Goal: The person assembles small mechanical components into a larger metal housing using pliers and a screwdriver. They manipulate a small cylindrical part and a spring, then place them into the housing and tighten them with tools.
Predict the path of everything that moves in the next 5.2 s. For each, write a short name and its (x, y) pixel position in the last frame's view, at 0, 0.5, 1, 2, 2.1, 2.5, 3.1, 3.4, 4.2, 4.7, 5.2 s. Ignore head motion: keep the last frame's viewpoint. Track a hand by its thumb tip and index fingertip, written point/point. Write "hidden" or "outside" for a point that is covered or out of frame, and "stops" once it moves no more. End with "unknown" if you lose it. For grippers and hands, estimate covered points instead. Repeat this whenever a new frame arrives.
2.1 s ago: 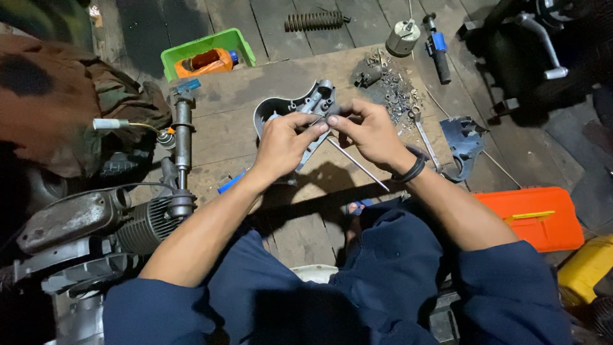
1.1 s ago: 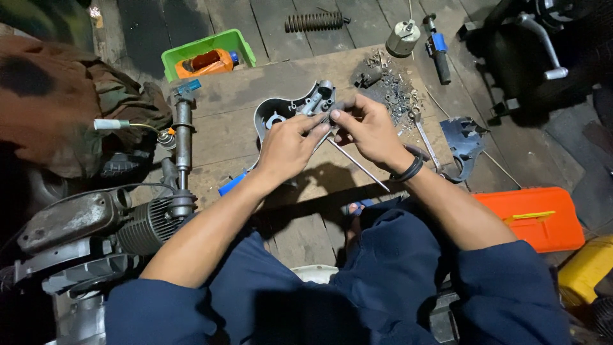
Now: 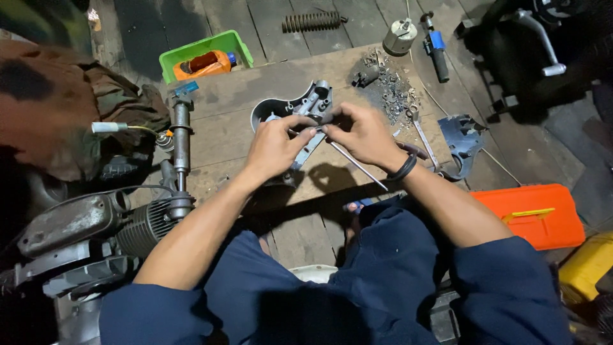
small dark cylindrical metal part: (317, 127) (315, 134) (322, 141) (311, 119) (304, 116) (291, 116) (286, 117) (276, 114) (272, 111) (269, 110) (260, 104)
pliers with dark red handles: (410, 150) (410, 150) (410, 150) (410, 150) (410, 150) (410, 150) (400, 140) (401, 137) (401, 155) (401, 165) (404, 154)
left hand: (313, 133)/(316, 122) (312, 134)/(314, 127) (320, 148)/(322, 143) (320, 124)/(319, 117) (313, 123)/(310, 114) (299, 122)/(296, 116) (293, 126)/(290, 117) (283, 120)/(279, 115) (279, 118)/(275, 110) (276, 117)/(270, 110) (270, 111)/(256, 110)
right hand: (325, 126)/(323, 117) (321, 137)/(318, 132) (330, 151)/(333, 140) (424, 72)/(429, 73) (423, 94)/(425, 96) (397, 135)/(410, 131) (392, 154)/(403, 140) (396, 137)/(410, 133) (391, 132)/(399, 134) (378, 134)/(394, 133) (426, 95)/(419, 84)

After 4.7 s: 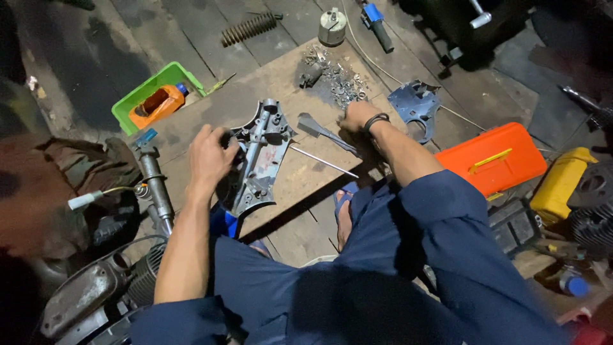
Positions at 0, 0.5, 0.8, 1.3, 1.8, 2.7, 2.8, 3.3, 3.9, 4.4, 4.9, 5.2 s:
small dark cylindrical metal part: (227, 139) (217, 137) (221, 136) (219, 136) stops
pliers with dark red handles: (367, 149) (366, 136) stops
short thin dark metal shaft: hidden (363, 88) (359, 93) (348, 89) (343, 86) (350, 80) (350, 80) (353, 79) (352, 78) (341, 75) (348, 76) (338, 76)
left hand: (236, 143)/(228, 139) (229, 140)/(216, 143) (232, 140)/(221, 142) (231, 139)/(219, 142) (229, 139)/(220, 142) (230, 139)/(217, 142) (229, 139)/(217, 143) (228, 139)/(216, 143) (228, 138)/(215, 142) (225, 137)/(216, 142) (226, 136)/(219, 134) (225, 138)/(215, 142)
right hand: (337, 127)/(351, 121) (366, 84)/(358, 74) (367, 92)/(367, 86) (357, 90)/(359, 86) (352, 88)/(352, 87) (356, 84)/(355, 82) (357, 83)/(355, 80) (357, 81)/(356, 78) (358, 81)/(356, 78) (350, 76)/(347, 70) (357, 74)/(356, 65) (340, 82)/(345, 81)

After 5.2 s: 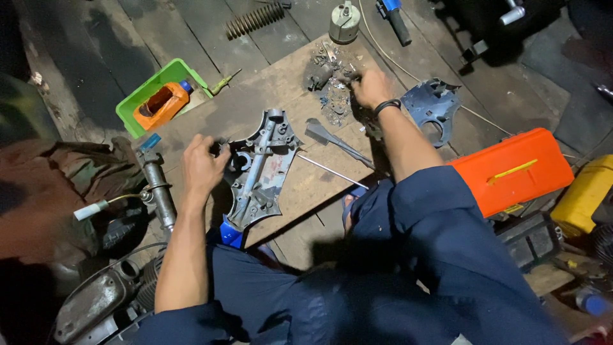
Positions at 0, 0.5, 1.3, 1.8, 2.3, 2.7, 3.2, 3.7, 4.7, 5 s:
small dark cylindrical metal part: (216, 149) (217, 148) (216, 149) (217, 149) (211, 142) (203, 127) (185, 147) (119, 210) outside outside
short thin dark metal shaft: (349, 78) (351, 76) (345, 91) (349, 86) (363, 66) (325, 114) (317, 139) (316, 160) stops
left hand: (228, 150)/(217, 154) (228, 150)/(223, 148) (227, 151)/(218, 153) (229, 150)/(220, 150) (221, 141)/(214, 136) (215, 125)/(208, 124) (195, 152)/(186, 148) (133, 212)/(117, 211) outside outside
right hand: (351, 85)/(356, 83) (355, 83)/(358, 81) (347, 88)/(351, 83) (352, 86)/(355, 82) (372, 69)/(369, 66) (338, 108)/(336, 101) (325, 130)/(323, 129) (315, 116)/(328, 110) (307, 91)/(316, 83) (319, 99)/(332, 89)

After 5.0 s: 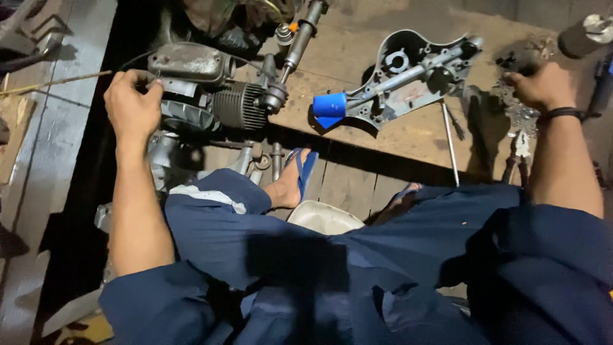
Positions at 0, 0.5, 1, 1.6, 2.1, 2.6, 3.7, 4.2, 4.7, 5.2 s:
small dark cylindrical metal part: (144, 84) (171, 49) (338, 28) (349, 37) (332, 30) (324, 30) hidden hidden hidden hidden
left hand: (156, 83)/(152, 81) (186, 44)/(184, 42) (351, 35)/(338, 34) (355, 43)/(340, 42) (340, 33)/(326, 39) (334, 32)/(329, 29) outside outside (490, 24)/(488, 15) (430, 54)/(439, 41)
right hand: (504, 74)/(522, 76) (535, 81)/(548, 95) (569, 112)/(578, 112) (525, 94)/(532, 97) (527, 98)/(535, 103) (525, 92)/(529, 93) (573, 54)/(577, 58) outside (594, 111)/(597, 114) (548, 106)/(555, 104)

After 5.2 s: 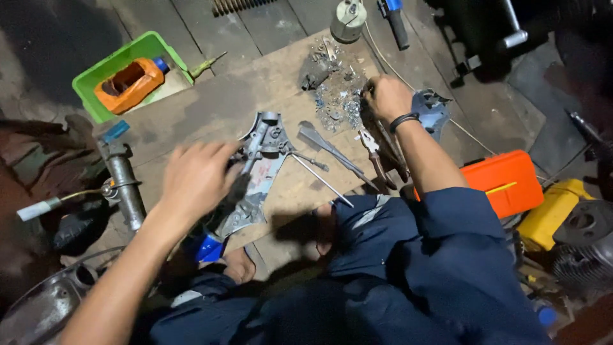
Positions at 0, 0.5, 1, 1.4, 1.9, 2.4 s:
left hand: (239, 170)/(238, 149) (203, 196)/(190, 183) (198, 194)/(187, 179) (202, 195)/(189, 182) (200, 195)/(189, 177) (227, 186)/(216, 177)
right hand: (368, 95)/(371, 89) (348, 99)/(359, 98) (348, 97)/(358, 94) (358, 88)/(363, 87) (350, 98)/(354, 90) (356, 86)/(359, 80)

